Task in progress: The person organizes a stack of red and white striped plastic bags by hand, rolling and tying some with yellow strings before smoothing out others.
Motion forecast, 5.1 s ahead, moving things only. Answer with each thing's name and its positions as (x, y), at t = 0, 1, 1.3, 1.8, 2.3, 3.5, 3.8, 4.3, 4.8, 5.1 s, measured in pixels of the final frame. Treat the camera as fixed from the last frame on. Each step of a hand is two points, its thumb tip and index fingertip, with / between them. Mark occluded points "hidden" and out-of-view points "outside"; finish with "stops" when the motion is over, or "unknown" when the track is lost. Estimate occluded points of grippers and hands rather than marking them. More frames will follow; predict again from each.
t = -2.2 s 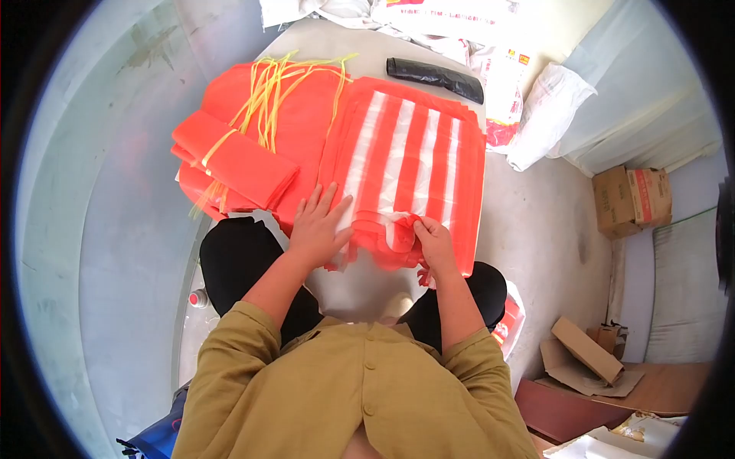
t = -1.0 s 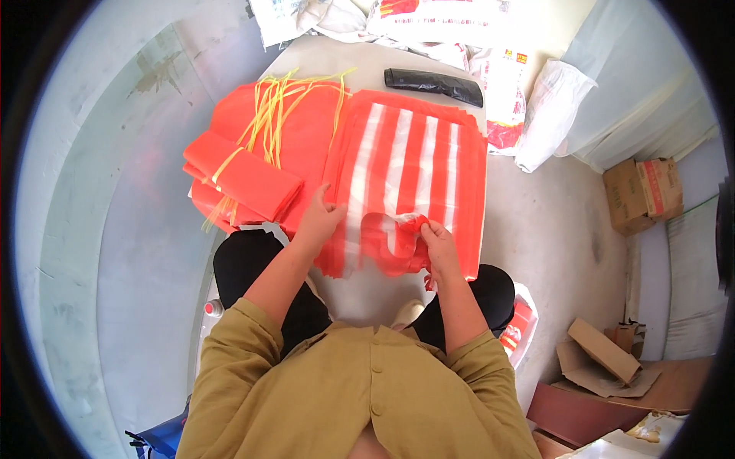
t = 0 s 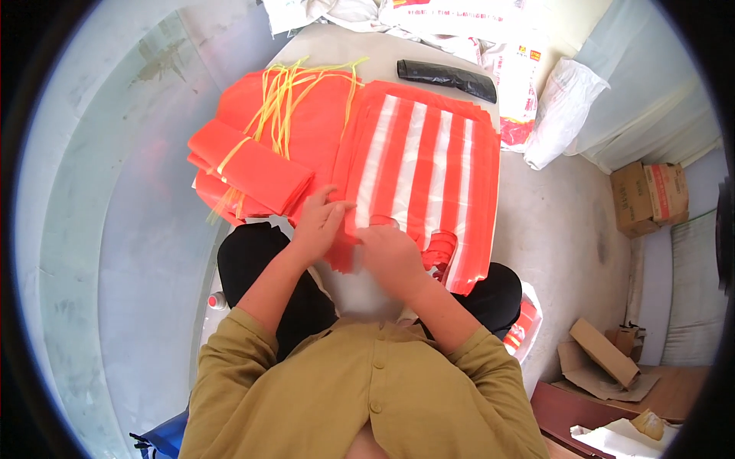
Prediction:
bunch of red and white striped plastic bags: (416, 170) (421, 164) (419, 165) (422, 170) (422, 168) (429, 175) (425, 186) (422, 178) stops
left hand: (342, 209)/(345, 192) (386, 205)/(394, 189) (397, 225)/(412, 212) (395, 231)/(414, 220) (394, 223)/(406, 215) (401, 214)/(405, 215) (392, 229)/(404, 226) (390, 244)/(408, 241) stops
right hand: (365, 250)/(356, 236) (419, 218)/(422, 203) (428, 222)/(431, 204) (424, 240)/(423, 233) (443, 221)/(440, 216) (459, 250)/(476, 226) (469, 269)/(472, 245) (444, 234)/(437, 221) (424, 223)/(420, 215) (421, 223)/(420, 214)

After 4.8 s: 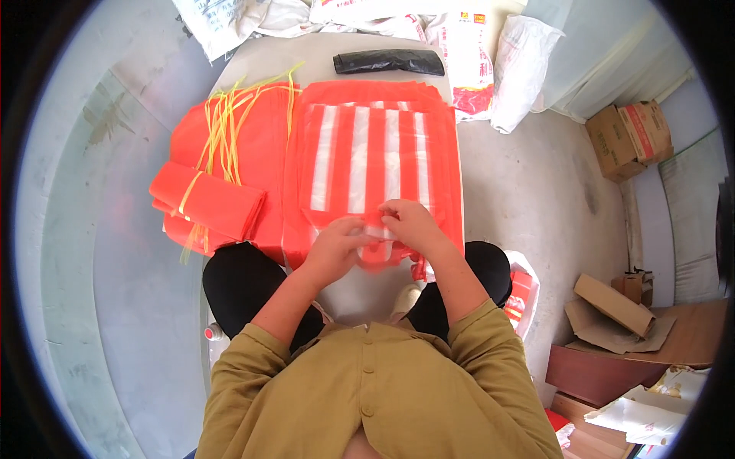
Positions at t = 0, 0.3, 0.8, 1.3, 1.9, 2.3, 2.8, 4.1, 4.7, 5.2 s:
bunch of red and white striped plastic bags: (369, 170) (369, 169) (369, 169) (372, 168) (371, 168) (371, 168) (371, 191) (371, 192) (372, 205) (375, 209)
left hand: (354, 249)/(374, 240) (350, 250)/(371, 241) (362, 241)/(364, 232) (367, 228)/(364, 216) (350, 234)/(363, 216) (345, 224)/(358, 214) (328, 235)/(329, 211) (318, 243)/(323, 219) (303, 229)/(305, 220) (313, 203)/(305, 208)
right hand: (385, 218)/(380, 210) (382, 219)/(379, 209) (388, 220)/(382, 213) (389, 241)/(382, 228) (392, 237)/(380, 220) (395, 226)/(382, 213) (402, 224)/(393, 220) (427, 239)/(425, 219) (448, 235)/(443, 223) (439, 211)/(443, 208)

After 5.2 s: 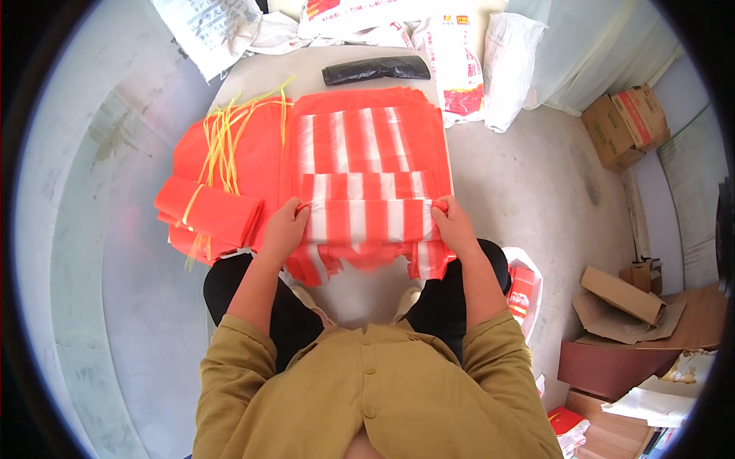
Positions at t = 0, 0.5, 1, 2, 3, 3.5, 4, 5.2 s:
bunch of red and white striped plastic bags: (367, 211) (368, 214) (368, 213) (365, 214) (361, 201) (362, 220) (340, 199) (338, 194)
left hand: (307, 208)/(301, 214) (309, 207)/(302, 214) (307, 206)/(299, 209) (316, 236)/(326, 220) (310, 214)/(312, 202) (320, 233)/(306, 231) (300, 223)/(290, 218) (322, 243)/(321, 203)
right hand: (431, 209)/(435, 206) (431, 208)/(430, 207) (431, 213)/(433, 209) (414, 232)/(405, 218) (427, 200)/(411, 186) (431, 207)/(418, 197) (391, 171)/(391, 159) (333, 236)/(332, 234)

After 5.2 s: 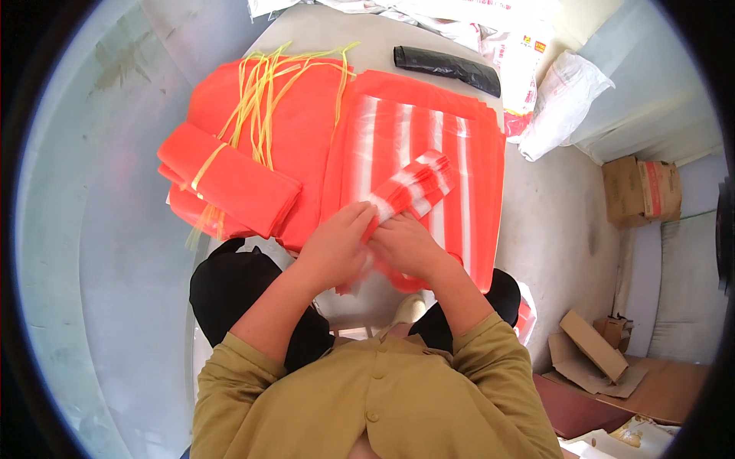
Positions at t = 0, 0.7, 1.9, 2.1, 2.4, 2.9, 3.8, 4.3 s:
left hand: (363, 251)/(373, 207) (353, 250)/(378, 216) (359, 249)/(376, 219) (360, 249)/(375, 220) (360, 252)/(375, 220) (380, 282)/(387, 243) (382, 307)/(397, 258) (380, 311)/(399, 263)
right hand: (374, 244)/(373, 241) (399, 233)/(400, 225) (419, 201)/(420, 176) (420, 196)/(424, 172) (427, 207)/(433, 183) (395, 198)/(398, 171) unknown

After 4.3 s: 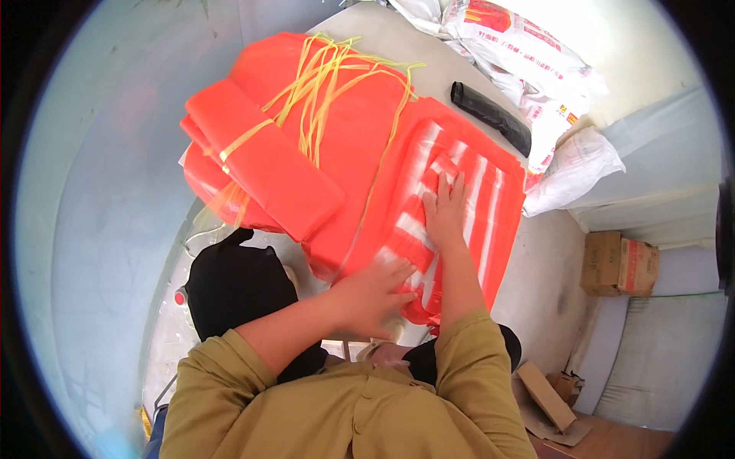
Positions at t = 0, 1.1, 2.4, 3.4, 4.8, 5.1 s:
bunch of red and white striped plastic bags: (418, 229) (414, 246) (439, 221) (443, 243) stops
yellow string: hidden hidden (308, 113) (403, 176) (446, 249) (453, 244)
left hand: (389, 338)/(417, 295) (385, 264)/(395, 241) (334, 176)/(319, 164) (433, 208)/(423, 226) (414, 194)/(411, 187) (413, 195)/(414, 190)
right hand: (425, 196)/(445, 175) (406, 238)/(449, 211) (412, 238)/(449, 211) (441, 235)/(446, 216) (466, 266)/(466, 256) (493, 271)/(491, 279)

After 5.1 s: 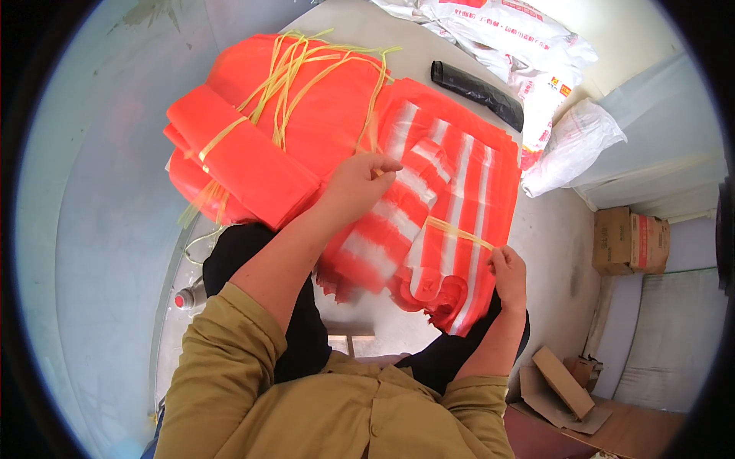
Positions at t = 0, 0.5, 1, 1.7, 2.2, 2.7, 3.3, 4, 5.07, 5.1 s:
yellow string: (442, 226) (425, 198) (420, 192) (395, 187) (422, 204) (415, 203) (408, 215) (409, 207) (391, 209) (391, 210)
left hand: (392, 177)/(394, 172) (414, 204)/(418, 189) (416, 200)/(407, 202) (423, 231)/(435, 220) (400, 205)/(404, 202) (395, 200)/(390, 202) (399, 200)/(393, 202) (396, 205)/(392, 206) (379, 206)/(361, 199) (379, 206)/(360, 200)
right hand: (491, 252)/(490, 261) (438, 196)/(428, 189) (426, 212)/(420, 210) (408, 208)/(402, 203) (412, 202)/(406, 205) (411, 210)/(412, 194) (411, 220)/(403, 215) (412, 208)/(410, 201) (408, 207)/(399, 214) (406, 207)/(398, 213)

